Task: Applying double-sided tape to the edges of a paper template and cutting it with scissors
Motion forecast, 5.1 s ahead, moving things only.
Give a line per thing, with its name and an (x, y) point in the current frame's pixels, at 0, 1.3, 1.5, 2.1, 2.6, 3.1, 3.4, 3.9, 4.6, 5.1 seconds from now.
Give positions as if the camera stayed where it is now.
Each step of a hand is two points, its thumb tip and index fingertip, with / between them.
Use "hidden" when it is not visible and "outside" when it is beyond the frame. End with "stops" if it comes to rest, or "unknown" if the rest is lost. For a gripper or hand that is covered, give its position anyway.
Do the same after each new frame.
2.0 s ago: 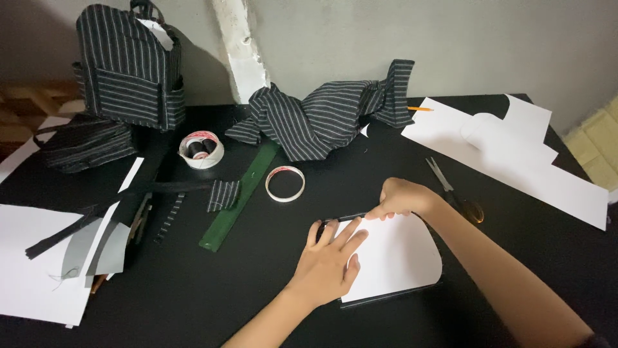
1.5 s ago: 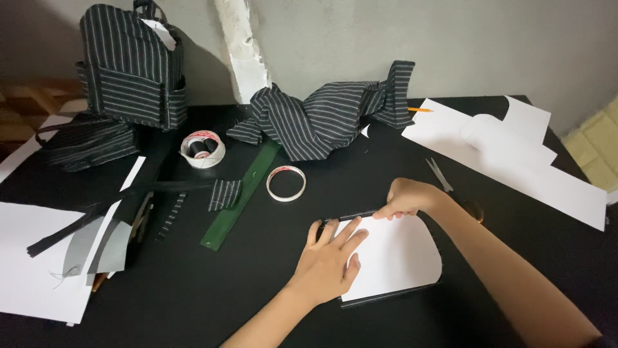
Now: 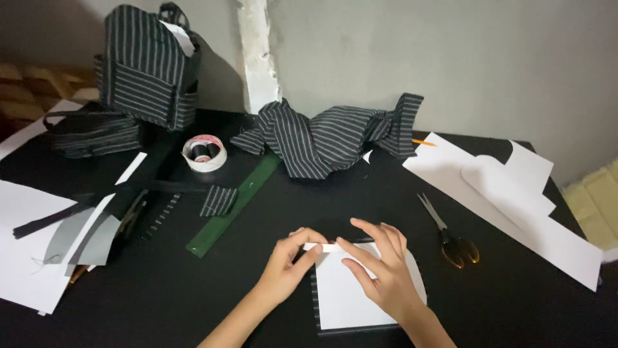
thin double-sided tape roll: (315, 247) (330, 250) (307, 237) (283, 217) (306, 232) (300, 224) (314, 241) (311, 239) (277, 207) (323, 230)
orange-handled scissors: (446, 236) (446, 236) (446, 236) (440, 213) (354, 264) (389, 245) (350, 265) (349, 267) (391, 232) (394, 242)
narrow white tape strip: hidden hidden hidden hidden hidden hidden hidden hidden (375, 218) (357, 242)
left hand: (322, 246)/(328, 250) (348, 268)/(354, 258) (327, 249)/(333, 257) (310, 230)/(318, 229) (311, 245)/(317, 256) (303, 238)/(316, 245) (320, 257)/(320, 268) (317, 254)/(311, 268) (293, 225)/(294, 225) (320, 260)/(340, 244)
right hand: (345, 260)/(339, 243) (373, 261)/(347, 245) (364, 260)/(355, 237) (435, 231)/(447, 231) (337, 286)/(366, 277) (369, 257)/(379, 253) (337, 289)/(365, 274) (337, 294)/(375, 284) (379, 242)/(398, 241) (365, 255)/(386, 273)

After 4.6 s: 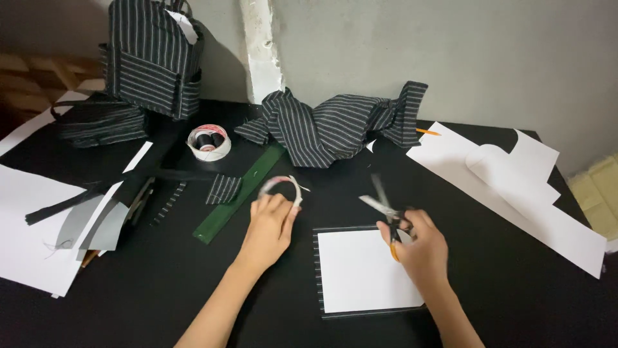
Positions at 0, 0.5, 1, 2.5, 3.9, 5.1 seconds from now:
thin double-sided tape roll: (280, 194) (326, 216) (275, 198) stops
orange-handled scissors: (392, 217) (395, 226) (393, 234) (346, 261) (346, 260) (403, 211)
narrow white tape strip: (377, 205) (359, 228) (348, 226) (322, 223) (320, 224) (319, 206)
left hand: (296, 211)/(297, 213) (322, 246)/(343, 230) (331, 233)/(334, 227) (321, 225)/(321, 226) (319, 223)/(321, 226) (307, 214)/(320, 212)
right hand: (381, 228)/(399, 228) (367, 240)/(388, 258) (365, 245)/(358, 246) (336, 281)/(362, 286) (336, 281)/(375, 282) (395, 233)/(407, 240)

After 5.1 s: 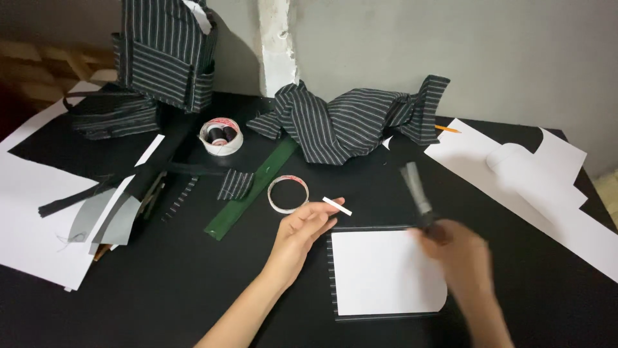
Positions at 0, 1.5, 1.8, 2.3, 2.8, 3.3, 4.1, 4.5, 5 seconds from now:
orange-handled scissors: (427, 213) (486, 209) (480, 214) stops
white paper template on striped fabric: (387, 273) (387, 273) (387, 273) (390, 266) (390, 236) stops
narrow white tape strip: (337, 206) (467, 191) (459, 199) (466, 198) (362, 258) (357, 261) stops
left hand: (325, 214)/(338, 212) (375, 305)/(411, 288) outside/(429, 336) (353, 284)/(361, 264) (352, 253)/(358, 246) (350, 256)/(359, 242) (353, 269)/(360, 242) stops
right hand: (414, 234)/(425, 242) (504, 216)/(485, 207) (482, 216)/(466, 207) (485, 218)/(471, 207) (370, 263)/(368, 261) (360, 261)/(366, 265) (363, 264)/(367, 267) stops

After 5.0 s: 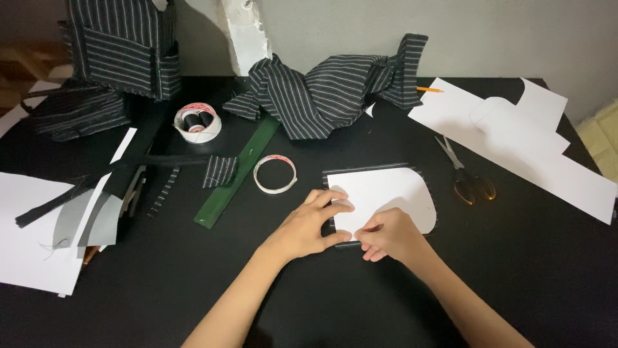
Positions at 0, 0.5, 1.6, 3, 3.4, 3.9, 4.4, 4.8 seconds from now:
narrow white tape strip: hidden hidden hidden (477, 117) (426, 180) (392, 216) (377, 232) (375, 232)
left hand: (350, 242)/(351, 214) (348, 242)/(350, 213) (343, 209)/(348, 193) (311, 188)/(320, 174) (338, 212)/(350, 201) (358, 232)/(369, 228) (358, 231)/(370, 228) (357, 234)/(371, 233)
right hand: (358, 239)/(360, 238) (359, 238)/(365, 236) (379, 230)/(378, 228) (488, 125)/(477, 128) (438, 191)/(434, 186) (394, 228)/(396, 229) (390, 238)/(388, 234) (389, 237)/(387, 234)

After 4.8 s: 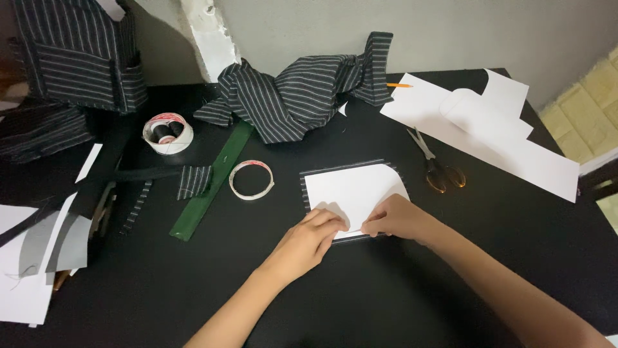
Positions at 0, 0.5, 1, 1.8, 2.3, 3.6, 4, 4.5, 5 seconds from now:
thin double-sided tape roll: (251, 180) (251, 180) (251, 180) (251, 180) (251, 180) (257, 165) (304, 197) (301, 198) (286, 189)
orange-handled scissors: (433, 162) (433, 162) (433, 162) (433, 162) (433, 162) (435, 168) (372, 171) (368, 192) (378, 207)
left hand: (334, 235)/(347, 233) (328, 238)/(341, 240) (328, 238)/(344, 238) (334, 237)/(348, 240) (334, 236)/(347, 240) (273, 184)/(269, 183) (314, 217)/(311, 212) (321, 214)/(315, 208) (297, 199)/(295, 200)
right hand: (367, 235)/(366, 232) (363, 233)/(367, 228) (367, 233)/(371, 231) (366, 235)/(375, 231) (382, 230)/(389, 234) (434, 182)/(451, 182) (347, 187)/(340, 173) (338, 205)/(339, 203) (348, 198)/(345, 191)

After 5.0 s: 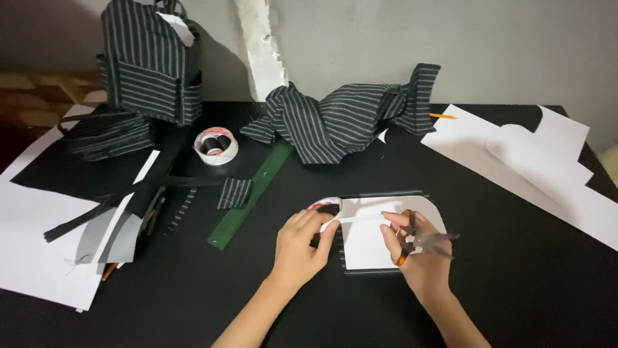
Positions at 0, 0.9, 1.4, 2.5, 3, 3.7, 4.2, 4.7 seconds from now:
thin double-sided tape roll: (324, 212) (319, 206) (328, 209) (311, 196) (323, 199) (293, 197) stops
orange-handled scissors: (417, 242) (379, 234) (361, 246) (386, 218) (411, 217) (425, 209) (392, 226) (389, 229)
white tape strip: hidden hidden hidden (397, 232) (402, 217) (380, 211) (353, 232) (351, 231)
left hand: (334, 223)/(332, 224) (316, 217)/(321, 226) (328, 221)/(331, 230) (312, 208)/(315, 213) (325, 218)/(329, 217) (305, 213)/(306, 202) (349, 235)/(348, 238) (348, 235)/(346, 238)
right hand: (385, 228)/(382, 220) (363, 251)/(371, 245) (346, 270)/(366, 256) (370, 233)/(397, 238) (381, 224)/(384, 218) (394, 223)/(404, 251) (364, 244)/(358, 244) (362, 246)/(357, 242)

